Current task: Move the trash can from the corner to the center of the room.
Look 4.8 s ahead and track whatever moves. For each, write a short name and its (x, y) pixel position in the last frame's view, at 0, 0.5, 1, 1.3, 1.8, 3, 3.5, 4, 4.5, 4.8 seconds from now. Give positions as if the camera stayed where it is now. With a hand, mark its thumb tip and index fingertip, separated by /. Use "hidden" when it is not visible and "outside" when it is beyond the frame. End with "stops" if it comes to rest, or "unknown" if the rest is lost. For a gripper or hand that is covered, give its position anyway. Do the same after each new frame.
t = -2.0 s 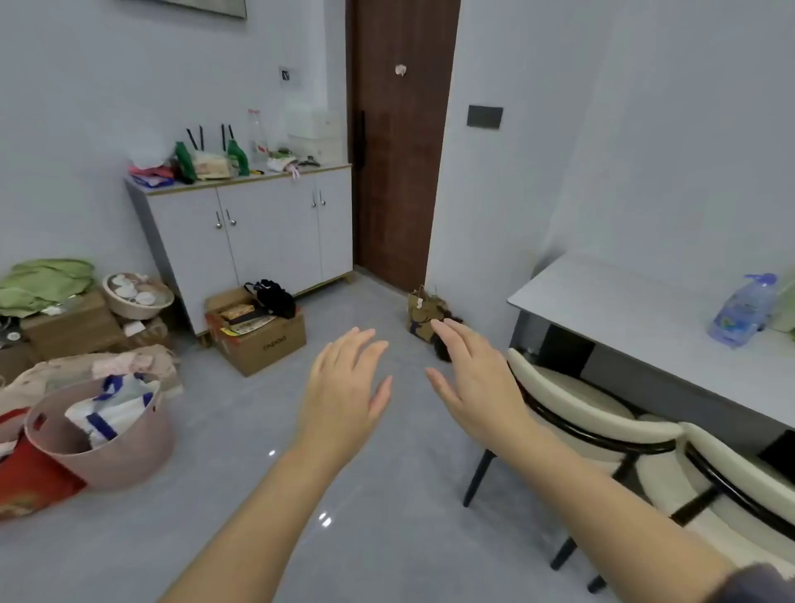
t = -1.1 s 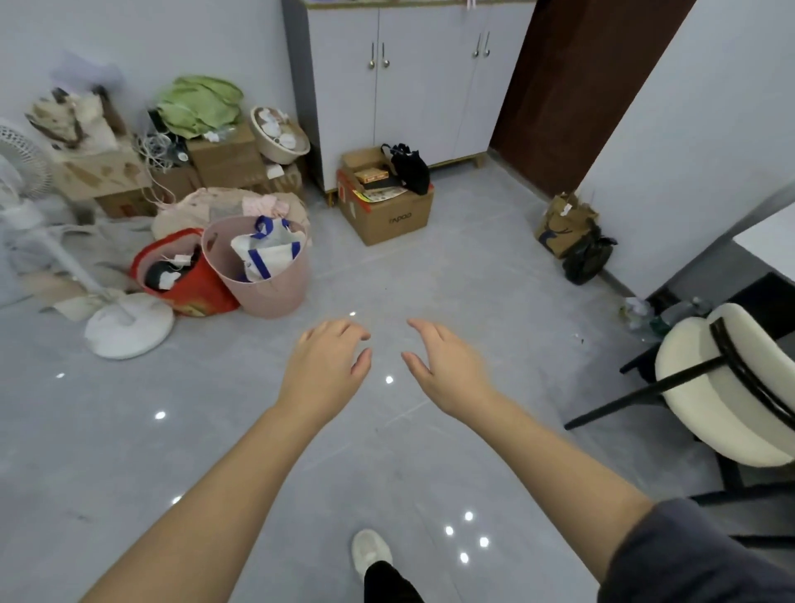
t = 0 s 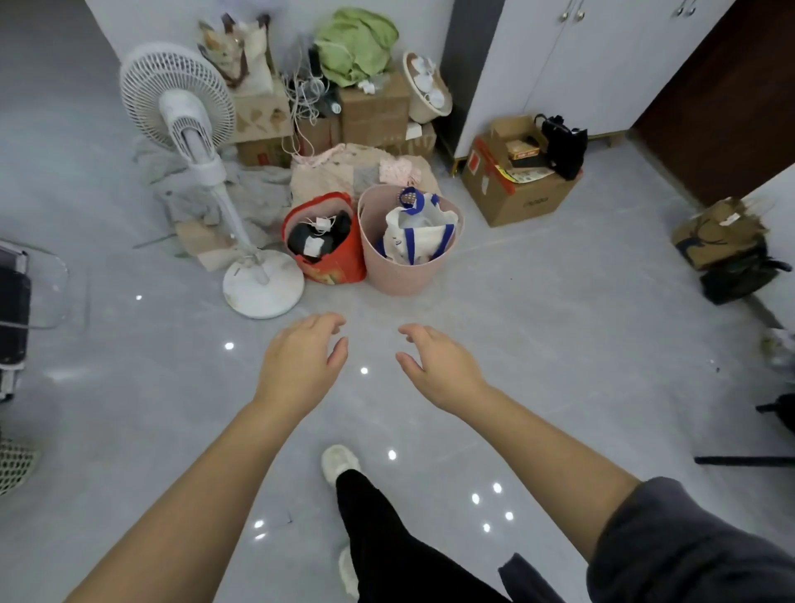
green perforated trash can: (12, 468) (12, 468) (12, 468) (12, 468) (12, 468) (55, 414) (161, 432) (188, 426) (203, 412) (204, 394)
white plastic rim ring: hidden outside outside outside outside (14, 419) (107, 423) (137, 409) (162, 395) (168, 379)
black garbage bag with trash: hidden outside outside outside outside (27, 419) (120, 425) (150, 413) (175, 400) (182, 385)
left hand: (341, 337)/(340, 320) (142, 279)/(148, 277) outside outside (20, 413)/(26, 418) (5, 463)/(12, 463) (51, 452)/(51, 451) (93, 422)/(100, 418) (116, 409)/(116, 416) (123, 391)/(123, 396)
right hand: (400, 351)/(402, 326) (204, 282)/(213, 264) (21, 312)/(45, 295) (28, 327)/(46, 315) (59, 373)/(67, 364) (55, 395)/(70, 390) (148, 382)/(154, 372) (193, 390)/(202, 384) (216, 377)/(221, 375) (224, 366)/(227, 364)

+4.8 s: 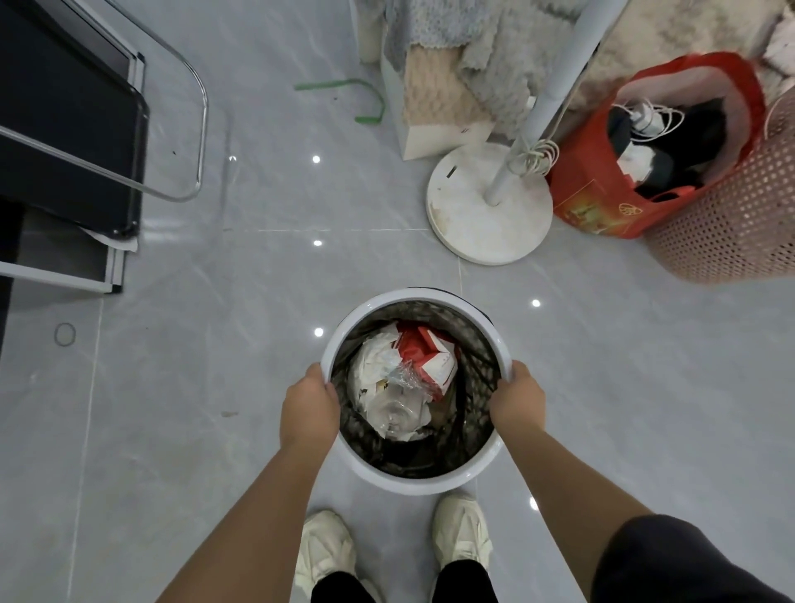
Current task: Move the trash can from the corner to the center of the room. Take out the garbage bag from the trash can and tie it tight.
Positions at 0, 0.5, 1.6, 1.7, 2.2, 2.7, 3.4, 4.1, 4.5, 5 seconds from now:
green perforated trash can: (415, 388) (440, 323) (444, 292) stops
white plastic rim ring: (417, 390) (446, 320) (620, 300) (621, 310) (563, 322) (549, 318) (582, 333) stops
black garbage bag with trash: (412, 387) (434, 325) (417, 290) (417, 290) (417, 290) (417, 290) (432, 292) (430, 291) (446, 286) (481, 283)
left hand: (323, 380)/(322, 390) (351, 322)/(349, 317) (557, 258)/(547, 254) (561, 273)/(551, 263) (539, 278)/(528, 274) (549, 282)/(546, 269) (411, 302)/(405, 283) (365, 319)/(377, 320) (397, 329)/(410, 327) (446, 335)/(453, 332)
right hand: (506, 382)/(501, 372) (526, 318)/(522, 312) (706, 321)/(707, 311) (701, 338)/(702, 330) (604, 355)/(610, 353) (582, 353)/(588, 352) (524, 272)/(500, 290) (516, 282)/(513, 295) (528, 274)/(528, 291) (571, 275)/(553, 284)

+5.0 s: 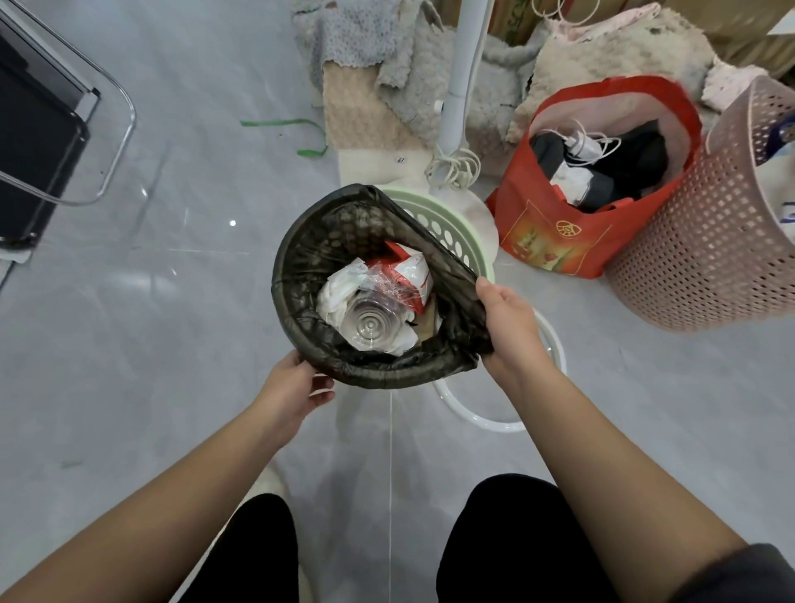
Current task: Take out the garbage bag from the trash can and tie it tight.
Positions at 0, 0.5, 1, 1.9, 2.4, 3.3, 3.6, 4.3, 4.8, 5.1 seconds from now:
black garbage bag with trash: (376, 295) (376, 303) (394, 307) (399, 296) (393, 312) (394, 314) (396, 321) (398, 317) (419, 289) (447, 253)
left hand: (325, 357)/(334, 352) (290, 342)/(310, 339) (303, 253)/(304, 260) (352, 200)/(347, 216) (410, 231)/(420, 221) (389, 234)/(400, 231) (414, 268)/(400, 227) (408, 244)/(418, 213) (456, 218)/(464, 188) (496, 133)/(517, 123)
right hand: (476, 279)/(461, 295) (453, 296)/(468, 308) (504, 258)/(519, 251) (477, 225)/(477, 231) (397, 260)/(386, 261) (413, 244)/(411, 209) (417, 241)/(415, 241) (417, 254)/(426, 256) (432, 182)/(432, 178) (526, 155)/(557, 98)

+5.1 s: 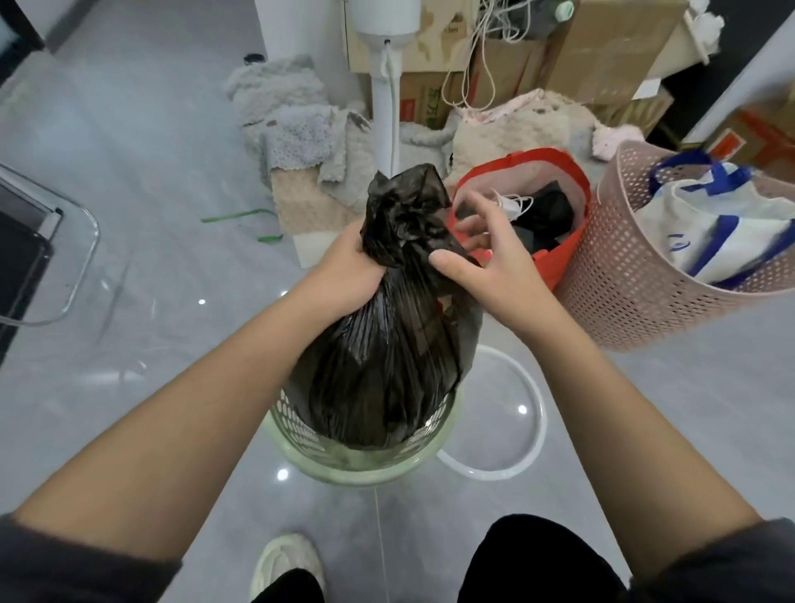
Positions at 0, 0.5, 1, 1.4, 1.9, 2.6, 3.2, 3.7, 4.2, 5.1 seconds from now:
white plastic rim ring: (484, 412) (484, 412) (484, 412) (484, 412) (484, 412) (484, 412) (497, 405) (553, 374) (468, 326) (368, 382)
black garbage bag with trash: (385, 333) (445, 276) (567, 311) (560, 385) (546, 388) (574, 408) (601, 415) (656, 396) (678, 348) (534, 362)
left hand: (405, 236)/(418, 229) (534, 133)/(538, 105) (584, 190)/(598, 203) (613, 299)/(592, 300) (586, 338)/(564, 309) (456, 446)/(439, 447) (462, 431)/(439, 429) (504, 341)/(491, 332) (397, 269)/(382, 271) (272, 344)/(261, 351)
right hand: (428, 253)/(449, 203) (511, 162)/(534, 172) (634, 233)/(629, 196) (569, 350)/(576, 323) (567, 356)/(557, 349) (624, 377)/(614, 382) (644, 379)/(634, 383) (737, 345)/(728, 353) (745, 265)/(733, 284) (566, 307)/(567, 322)

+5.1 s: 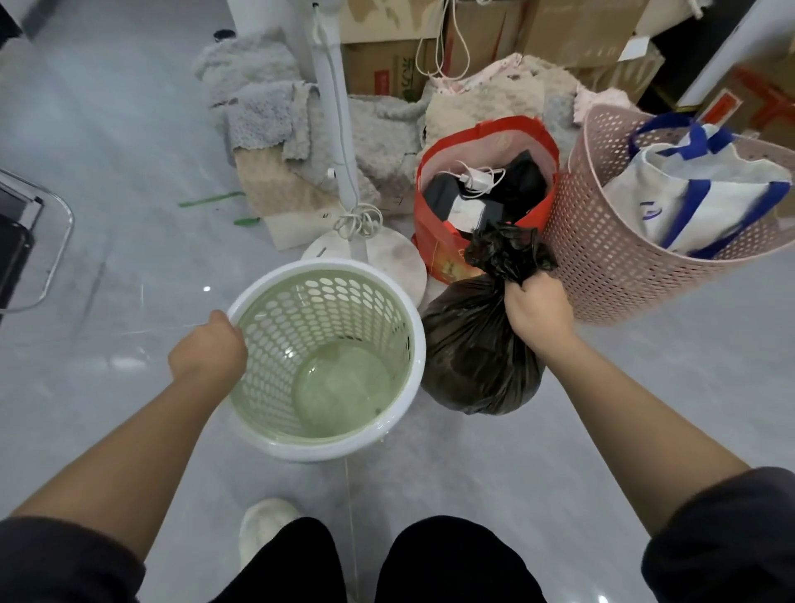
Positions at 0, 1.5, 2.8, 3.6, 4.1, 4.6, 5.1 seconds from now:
white plastic rim ring: (323, 359) (309, 340) stops
black garbage bag with trash: (483, 336) (524, 355) (490, 344) (486, 359) (472, 370) (463, 384) (467, 390)
left hand: (225, 324)/(216, 331) (509, 342)/(500, 299) (467, 327)/(474, 285) (481, 338)/(491, 325) (453, 314)/(472, 290) (465, 320)/(472, 322) (454, 331)/(481, 307)
right hand: (514, 279)/(517, 294) (538, 283)/(538, 296) (514, 307)/(532, 313) (510, 312)/(518, 319) (496, 317)/(496, 335) (473, 344)/(476, 342) (485, 346)/(485, 354)

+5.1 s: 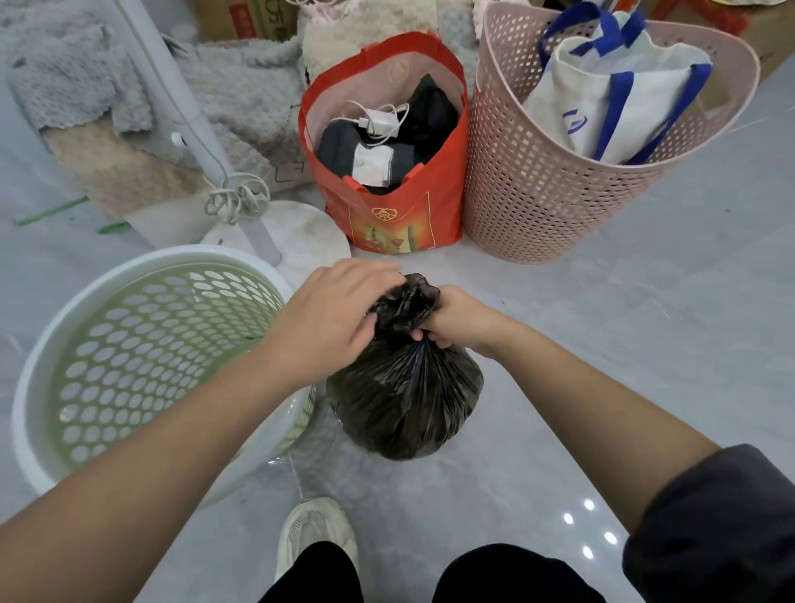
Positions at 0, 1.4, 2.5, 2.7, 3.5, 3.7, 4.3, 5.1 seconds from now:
black garbage bag with trash: (405, 380) (420, 386) (419, 373) (418, 361) (421, 366) (425, 349) (387, 352) (401, 408)
left hand: (373, 313)/(399, 275) (397, 338)/(403, 306) (393, 334)/(390, 352) (385, 332)/(386, 349) (386, 333)/(379, 356) (404, 341)/(410, 361) (388, 374)/(392, 403) (402, 312)/(417, 284)
right hand: (418, 320)/(419, 331) (408, 335)/(419, 319) (405, 333)/(403, 332) (405, 326)/(413, 329) (410, 327)/(424, 332) (417, 312)/(431, 327) (407, 311)/(390, 313) (444, 357)/(443, 364)

